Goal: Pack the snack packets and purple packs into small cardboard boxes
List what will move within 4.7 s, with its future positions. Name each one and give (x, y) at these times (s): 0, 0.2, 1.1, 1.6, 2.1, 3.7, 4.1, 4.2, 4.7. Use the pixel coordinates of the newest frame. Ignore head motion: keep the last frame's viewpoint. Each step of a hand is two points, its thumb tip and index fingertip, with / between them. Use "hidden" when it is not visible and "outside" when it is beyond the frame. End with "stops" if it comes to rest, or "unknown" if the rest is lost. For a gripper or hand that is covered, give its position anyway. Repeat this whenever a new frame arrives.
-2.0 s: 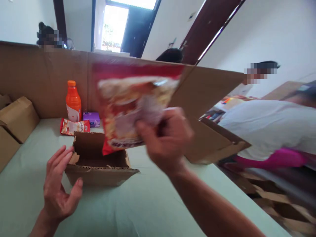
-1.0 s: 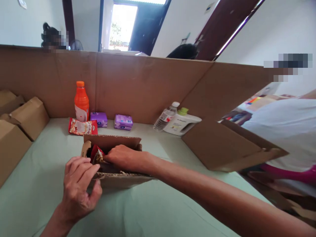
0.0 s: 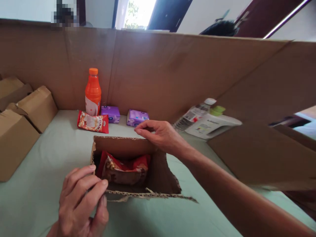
small taped cardboard box: (136, 170) (134, 166) (130, 170) (129, 175) (66, 169) (50, 112) stops
small plain cardboard box: (267, 157) (267, 157) (267, 157) (267, 157) (267, 157) (296, 150) (216, 167) (193, 190) (143, 202)
left hand: (97, 191)/(108, 184) (97, 190)/(108, 183) (96, 172)/(90, 153) (99, 173)/(101, 155) (56, 194)/(42, 179) (100, 179)/(94, 164) (108, 192)/(100, 165) (115, 215)/(97, 168) (100, 234)/(85, 168)
right hand: (137, 128)/(137, 133) (140, 122)/(138, 129) (151, 177)/(167, 143) (154, 192)/(149, 163) (93, 154)/(91, 137) (306, 139)/(312, 135) (246, 194)/(236, 196) outside unknown

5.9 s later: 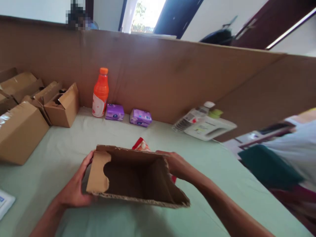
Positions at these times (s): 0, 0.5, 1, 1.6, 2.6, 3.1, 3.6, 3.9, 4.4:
red snack packet with white print: (148, 151) (177, 188) outside (112, 167) (123, 189) (123, 189) hidden hidden hidden
small plain cardboard box: (133, 178) (149, 195) (151, 199) (144, 205) (133, 187) (131, 189) (124, 183) (126, 183) (48, 147)
left hand: (100, 197)/(91, 151) (118, 210)/(127, 179) (141, 211)/(124, 195) (112, 199)/(113, 190) (94, 207)/(96, 207) (95, 191)/(86, 168) (92, 176)/(96, 163) (90, 189)/(93, 169) (40, 161)/(26, 155)
right hand: (157, 162)/(156, 166) (158, 174)/(166, 180) outside/(281, 138) (121, 178)/(127, 182) (161, 207)/(157, 180) (168, 195)/(185, 155) (154, 191)/(148, 172) (154, 194)/(157, 173) (65, 142)/(68, 132)

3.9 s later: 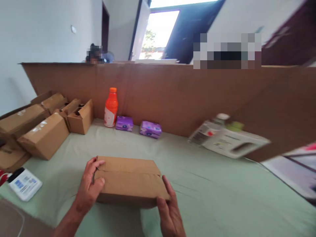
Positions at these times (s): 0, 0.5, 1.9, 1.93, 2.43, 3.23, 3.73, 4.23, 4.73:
small plain cardboard box: (129, 180) (68, 146) (63, 139) stops
purple tissue pack: (150, 130) (150, 130) (150, 130) (150, 130) (150, 130) (150, 130) (146, 130) (141, 131) (141, 131)
left hand: (99, 179)/(102, 165) (64, 154)/(54, 149) (80, 191)/(83, 186) stops
right hand: (158, 196)/(162, 179) (82, 144)/(84, 137) (71, 207)/(67, 194) (71, 207)/(67, 194) (70, 209)/(67, 194) (90, 209)/(84, 199) unknown

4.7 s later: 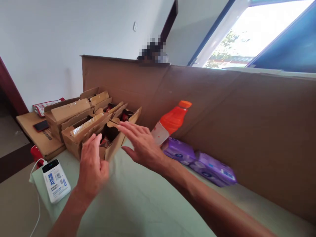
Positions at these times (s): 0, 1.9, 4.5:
red snack packet with brown print: (126, 116) hidden (175, 165)
red snack packet with white print: (105, 141) (198, 165) (216, 187)
left hand: (98, 157)/(103, 136) (112, 193)/(117, 182) (96, 152)/(104, 149)
right hand: (126, 145)/(119, 130) (211, 151)/(211, 159) (178, 155)/(177, 155)

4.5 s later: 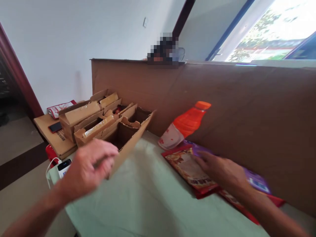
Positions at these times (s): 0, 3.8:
red snack packet with brown print: (190, 169) (211, 158)
left hand: (110, 154)/(117, 152) (124, 107)/(122, 104)
right hand: (194, 158)/(192, 159) (155, 176)/(151, 176)

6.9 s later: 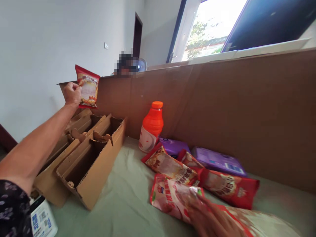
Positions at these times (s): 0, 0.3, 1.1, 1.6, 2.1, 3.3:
square red and yellow snack packet: (87, 87) (134, 106) (173, 150) (219, 202) hidden hidden
left hand: (78, 89)/(80, 89) (117, 103)/(112, 103) (26, 212)/(8, 220) (62, 192)/(61, 197) (36, 142)/(41, 143) (53, 133)/(51, 131)

